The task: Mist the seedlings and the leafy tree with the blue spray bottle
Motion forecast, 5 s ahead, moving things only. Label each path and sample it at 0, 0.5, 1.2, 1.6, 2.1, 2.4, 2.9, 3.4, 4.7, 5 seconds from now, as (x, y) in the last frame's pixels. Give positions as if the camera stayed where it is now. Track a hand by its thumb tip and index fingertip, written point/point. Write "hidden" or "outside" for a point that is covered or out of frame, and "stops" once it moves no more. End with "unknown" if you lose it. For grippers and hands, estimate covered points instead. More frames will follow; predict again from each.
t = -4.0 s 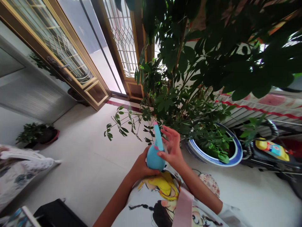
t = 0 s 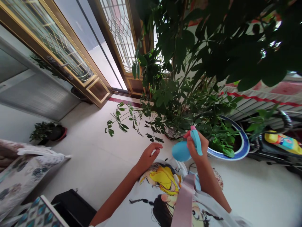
blue spray bottle: (184, 149) (186, 152) (185, 151) (186, 146) (190, 150) (195, 155) (187, 152) (182, 144) (201, 115) (203, 108)
left hand: (159, 149)/(162, 148) (155, 149)/(159, 149) (157, 149)/(161, 149) (180, 166)/(173, 141) (182, 168)/(177, 143) (185, 172)/(182, 146) (185, 172)/(180, 143) (179, 155)/(176, 136) (158, 137)/(159, 128) (157, 136)/(158, 128)
right hand: (187, 138)/(185, 138) (190, 135)/(188, 136) (195, 132)/(189, 134) unknown

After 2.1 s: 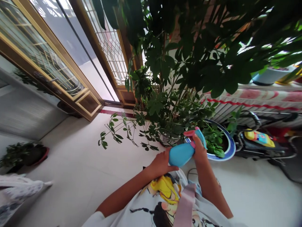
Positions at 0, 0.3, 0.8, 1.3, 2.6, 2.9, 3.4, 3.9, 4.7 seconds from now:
blue spray bottle: (184, 153) (189, 156) (182, 154) (176, 147) (187, 119) (189, 114) (189, 92) (185, 99) (232, 181)
left hand: (179, 171)/(172, 148) (182, 174)/(177, 150) (182, 175)/(174, 147) (175, 158)/(170, 141) (154, 143)/(154, 134) (153, 142)/(153, 134) (164, 115)/(179, 108) (169, 114)/(176, 109) (210, 166)/(213, 169)
right hand: (193, 134)/(186, 136) (201, 138)/(193, 141) (186, 134)/(182, 138) (175, 157)/(175, 141) (182, 128)/(187, 116) (182, 123)/(191, 110) (182, 108)/(189, 91) (188, 80)/(189, 69) (264, 168)/(253, 164)

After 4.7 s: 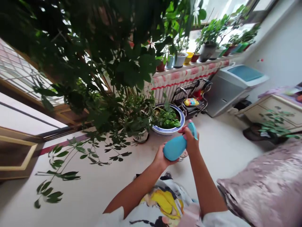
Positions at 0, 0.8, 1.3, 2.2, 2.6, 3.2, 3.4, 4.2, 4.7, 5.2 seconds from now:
blue spray bottle: (177, 146) (203, 121) (204, 81) (209, 57) (200, 64) (200, 70) (200, 70) (206, 68) (205, 69) (196, 75)
left hand: (165, 143)/(169, 143) (191, 126)/(196, 126) (185, 103)/(188, 104) (183, 101)/(184, 100) (177, 102)/(178, 101) (177, 103)/(178, 101) stops
right hand: (184, 127)/(181, 127) (213, 104)/(209, 106) (209, 69)/(206, 71) (205, 48)/(204, 49) (198, 51)/(197, 56) (200, 60)/(198, 62) (201, 59)/(200, 61) (210, 56)/(208, 58) (205, 59)/(202, 60) (195, 65)/(193, 66)

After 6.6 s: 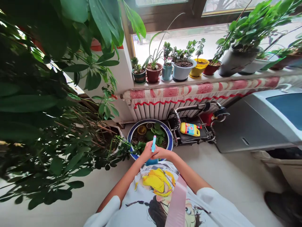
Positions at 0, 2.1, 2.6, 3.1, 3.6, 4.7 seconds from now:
blue spray bottle: (152, 156) (142, 157) (140, 158) (149, 154) (157, 155) (162, 154)
left hand: (159, 150)/(156, 142) (146, 142)/(145, 143) (143, 144)/(142, 144) (150, 137)/(150, 137) (158, 142)/(158, 141) (164, 154)/(163, 150)
right hand: (151, 161)/(147, 147) (160, 153)/(158, 154) (161, 152)/(159, 154) (164, 152)/(163, 150) (157, 159)/(158, 155) (162, 152)/(162, 142)

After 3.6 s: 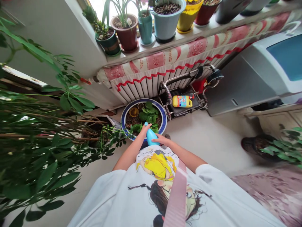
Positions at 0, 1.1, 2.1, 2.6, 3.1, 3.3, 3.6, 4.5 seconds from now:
blue spray bottle: (151, 136) (155, 134) (168, 137) (170, 137) (167, 140) (163, 136) (149, 142) (153, 143)
left hand: (150, 123)/(150, 122) (157, 134)/(156, 130) unknown
right hand: (151, 140)/(152, 135) (154, 133)/(154, 122) (158, 130)/(159, 129) (162, 129)/(162, 128) (162, 128)/(162, 127) (161, 128)/(161, 126) (151, 131)/(150, 129) (154, 135)/(152, 133)

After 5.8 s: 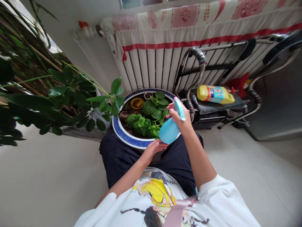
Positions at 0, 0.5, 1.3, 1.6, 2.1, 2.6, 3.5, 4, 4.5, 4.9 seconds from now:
blue spray bottle: (171, 127) (149, 119) (143, 75) (138, 73) (156, 128) (159, 142) (160, 141) (160, 143) (157, 148) (155, 154)
left hand: (160, 140)/(164, 141) (143, 126)/(153, 124) (133, 89)/(147, 86) (128, 89)/(143, 85) (145, 133)/(151, 124) (150, 146)/(155, 140) (150, 147)/(155, 140) (149, 146)/(156, 142) (152, 160)/(156, 148) (151, 170)/(159, 148)
right hand: (169, 109)/(169, 105) (169, 113)/(164, 103) (171, 110)/(169, 110) (172, 112)/(169, 111) (157, 121)/(158, 103) (163, 123)/(162, 120) (165, 125)/(164, 120) (164, 125)/(165, 119) (158, 128)/(156, 124) (149, 134)/(147, 136)

